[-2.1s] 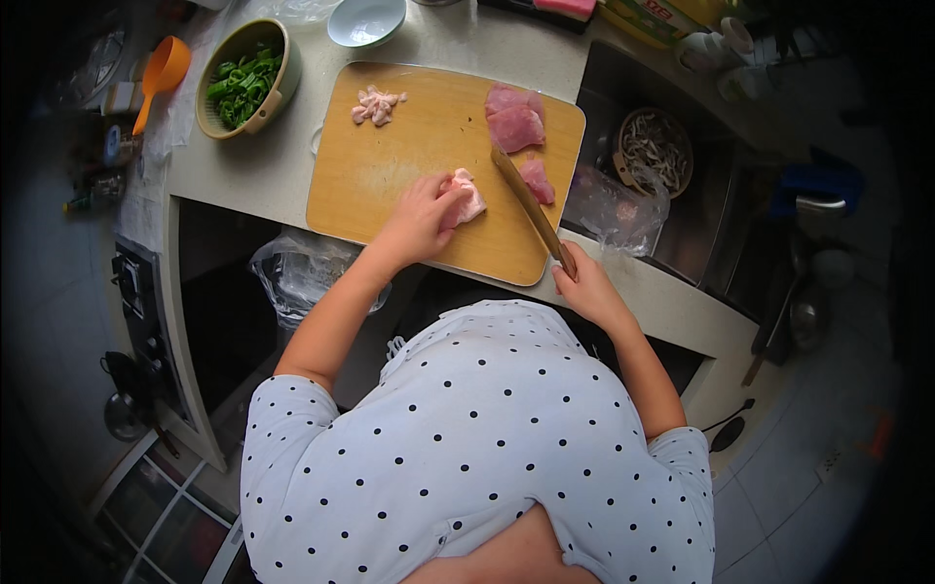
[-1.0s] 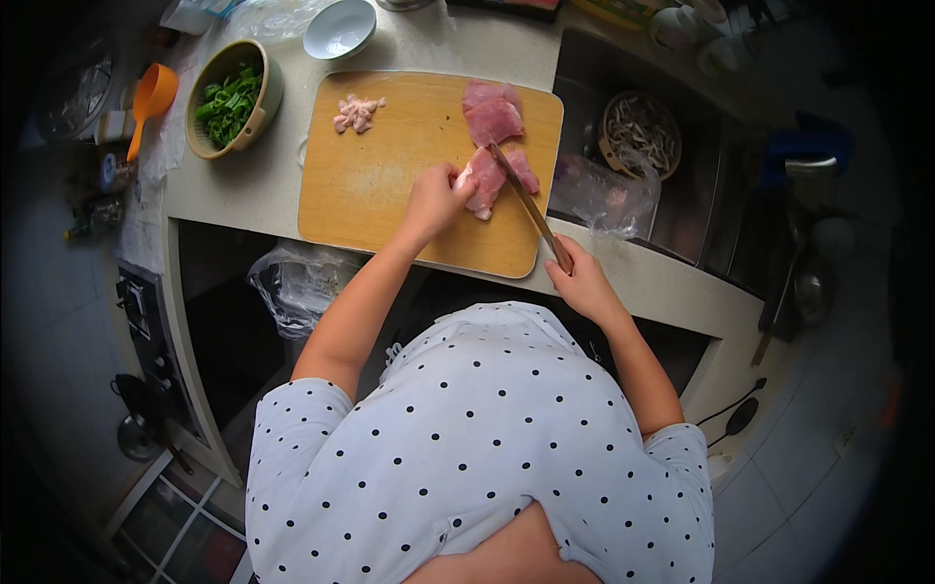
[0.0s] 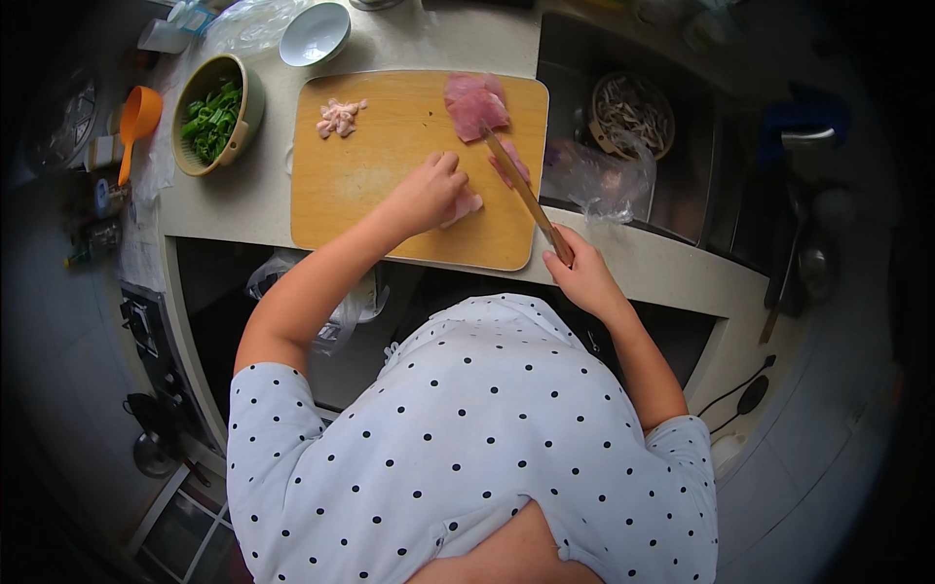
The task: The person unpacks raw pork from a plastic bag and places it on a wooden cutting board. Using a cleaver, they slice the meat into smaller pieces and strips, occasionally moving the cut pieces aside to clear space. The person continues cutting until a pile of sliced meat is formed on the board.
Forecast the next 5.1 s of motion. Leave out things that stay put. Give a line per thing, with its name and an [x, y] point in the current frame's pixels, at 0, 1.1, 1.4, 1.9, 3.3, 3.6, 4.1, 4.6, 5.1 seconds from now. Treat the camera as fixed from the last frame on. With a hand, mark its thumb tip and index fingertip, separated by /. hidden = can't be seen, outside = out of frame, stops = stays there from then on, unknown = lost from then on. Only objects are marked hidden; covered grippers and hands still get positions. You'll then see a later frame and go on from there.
steel cleaver: [526, 194] [509, 195] [503, 195] [473, 189] [442, 189] [373, 167] [412, 187] [421, 213] [396, 188]
pork chunk with white fat edge: [460, 203] [446, 193] [446, 191] [432, 188] [428, 193] [419, 196] [404, 202] [399, 200] hidden
left hand: [465, 201]/[459, 188] [424, 198]/[416, 191] [449, 205]/[447, 187] [439, 213]/[442, 200] [429, 194]/[424, 182] [434, 192]/[426, 179] [408, 204]/[404, 191] stops
right hand: [546, 256]/[548, 230] [539, 262]/[538, 233] [532, 263]/[531, 236] [514, 254]/[507, 224] [480, 226]/[488, 206] [415, 196]/[430, 184] [456, 222]/[462, 209] [458, 263]/[471, 240] [431, 224]/[445, 215]

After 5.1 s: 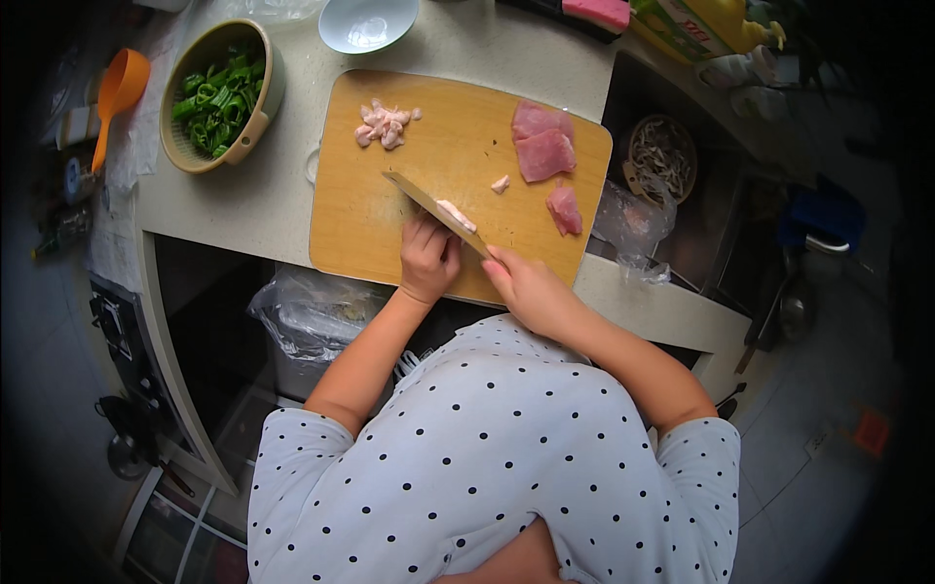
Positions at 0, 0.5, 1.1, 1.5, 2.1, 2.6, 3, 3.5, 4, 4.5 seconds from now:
steel cleaver: [446, 220] [415, 205] [440, 224] [441, 223] [437, 221] [460, 235] [505, 198] [571, 196] [645, 229] [621, 230]
strip of white pork fat: [457, 216] [453, 212] [462, 219] [461, 218] [450, 204] [458, 216] [472, 207] [491, 194] [447, 175] [406, 159]
left hand: [451, 237]/[454, 219] [452, 238]/[454, 218] [454, 236]/[451, 218] [450, 235]/[451, 216] [445, 230]/[446, 213] [442, 227]/[441, 210] [435, 229]/[434, 229] [465, 173]/[480, 160] [453, 155]/[461, 147] [375, 178]/[377, 157]
right hand: [487, 269]/[494, 255] [461, 257]/[473, 247] [478, 266]/[485, 254] [481, 267]/[490, 254] [481, 269]/[491, 253] [485, 270]/[498, 263] [532, 234]/[530, 257] [617, 225]/[608, 279] [672, 266]/[658, 318] [639, 279]/[623, 300]

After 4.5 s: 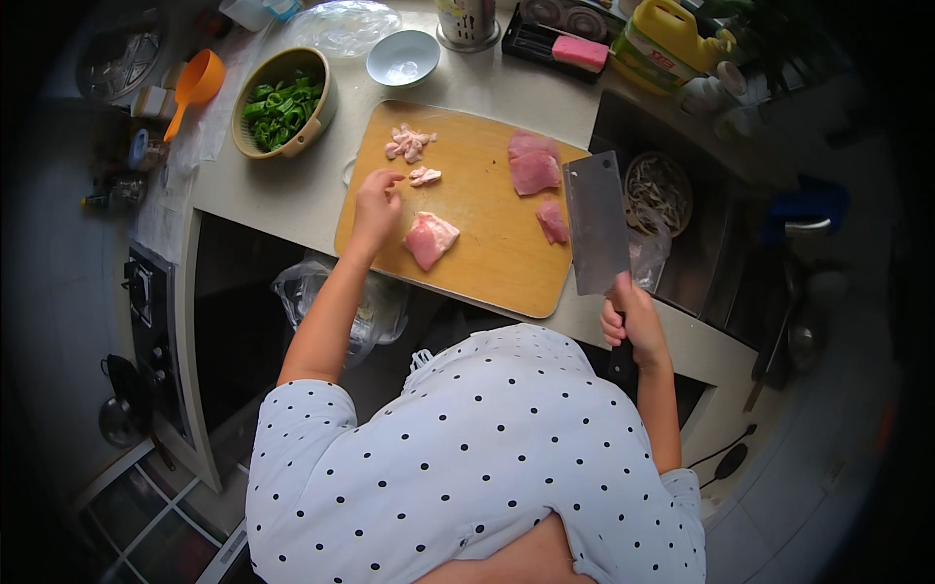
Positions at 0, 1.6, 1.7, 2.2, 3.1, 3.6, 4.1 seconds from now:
steel cleaver: [599, 231] [475, 185] [462, 172] [520, 212] [626, 233] [701, 294] [726, 362]
pork chunk with white fat edge: [430, 239] [430, 239] [430, 239] [430, 239] [430, 239] [431, 225] [675, 261]
strip of white pork fat: [425, 177] [483, 189] [485, 186] [477, 189] [417, 156] hidden hidden
left hand: [398, 189]/[402, 172] [470, 203]/[478, 193] [473, 204]/[479, 195] [462, 209]/[468, 191] [421, 214]/[419, 180] [440, 236]/[438, 210] [682, 265]/[680, 255]
right hand: [618, 276]/[605, 299] [506, 223]/[510, 235] [495, 215]/[497, 224] [550, 251]/[545, 271] [650, 289]/[625, 315] [709, 353]/[677, 373] [716, 411]/[680, 425]

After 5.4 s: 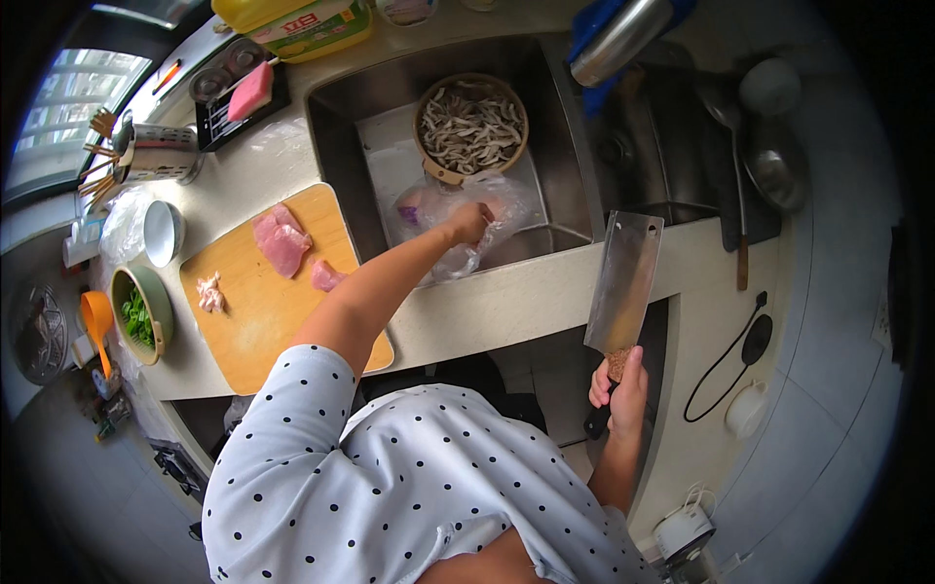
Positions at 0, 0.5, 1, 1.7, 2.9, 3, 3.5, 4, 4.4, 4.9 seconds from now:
steel cleaver: [622, 292] [629, 320] [628, 325] [627, 312] [418, 274] [374, 287] [319, 337] [293, 323] [293, 319] [332, 353]
small lean pork piece: [327, 276] [327, 276] [327, 276] [327, 276] [313, 313] [303, 323] [306, 322] [302, 329] [305, 340] [312, 348]
left hand: [488, 225]/[493, 222] [496, 218]/[493, 214] [494, 212]/[487, 211] [436, 240]/[445, 221] [326, 313]/[311, 300] [314, 321]/[298, 311] [319, 318]/[306, 311] [319, 327]/[308, 315] [321, 333]/[311, 326] [326, 342]/[316, 333]
right hand: [641, 344]/[609, 384] [644, 370]/[606, 403] [640, 375]/[603, 407] [641, 369]/[605, 400] [452, 360]/[447, 343] [418, 356]/[418, 338] [356, 368]/[368, 349] [332, 348]/[339, 327] [333, 344]/[339, 322] [371, 384]/[378, 367]

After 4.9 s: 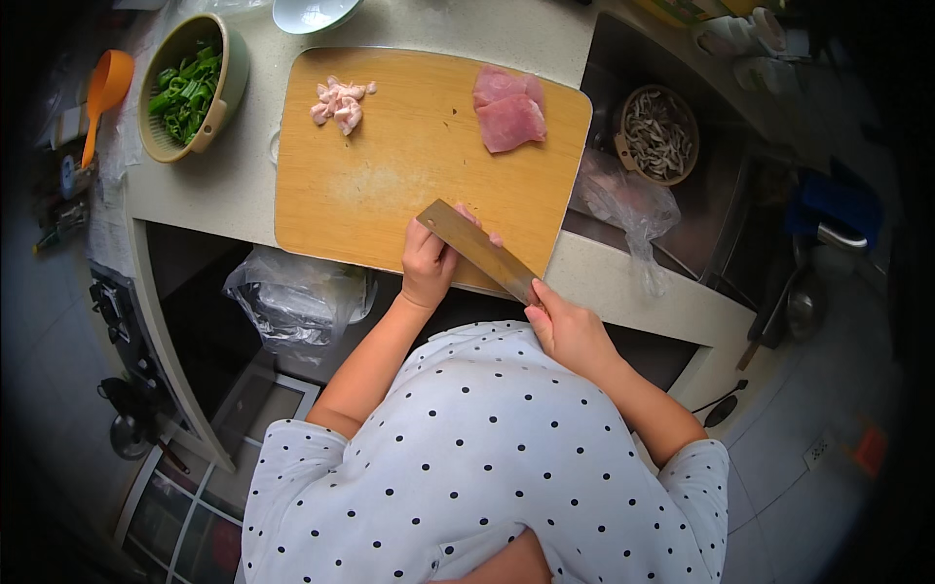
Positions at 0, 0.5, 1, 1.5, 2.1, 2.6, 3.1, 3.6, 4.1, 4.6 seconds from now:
steel cleaver: [485, 255] [480, 246] [505, 273] [456, 244] [487, 172] [502, 165] [486, 185] [460, 159] [477, 176] [425, 146]
small lean pork piece: [451, 237] [455, 244] [489, 267] [473, 265] [461, 211] [475, 172] [469, 180] [463, 181] stops
left hand: [456, 237]/[462, 223] [462, 236]/[465, 222] [494, 266]/[501, 252] [478, 256]/[480, 244] [461, 205]/[461, 197] [477, 179]/[474, 165] [469, 189]/[476, 171] [463, 186]/[469, 174] stops
right hand: [529, 311]/[536, 295] [514, 292]/[521, 273] [551, 324]/[558, 311] [511, 288]/[518, 268] [530, 228]/[529, 220] [544, 223]/[539, 213] [534, 244]/[542, 222] [505, 210]/[517, 203] [528, 231]/[533, 214] [477, 204]/[485, 186]

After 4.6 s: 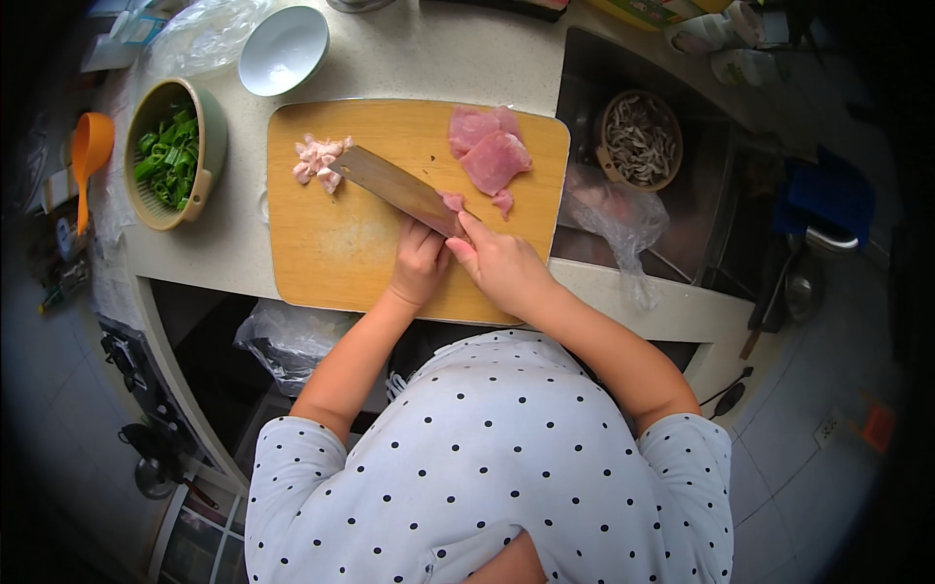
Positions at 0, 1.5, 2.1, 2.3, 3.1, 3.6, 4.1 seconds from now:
steel cleaver: [406, 194] [463, 224] [461, 226] [437, 205] [447, 218] [443, 202] [419, 190]
right hand: [463, 247]/[470, 226] [508, 270]/[516, 239] [517, 269]/[524, 253] [490, 250]/[490, 233] [497, 264]/[501, 252] [504, 257]/[506, 243] [475, 235]/[480, 231]

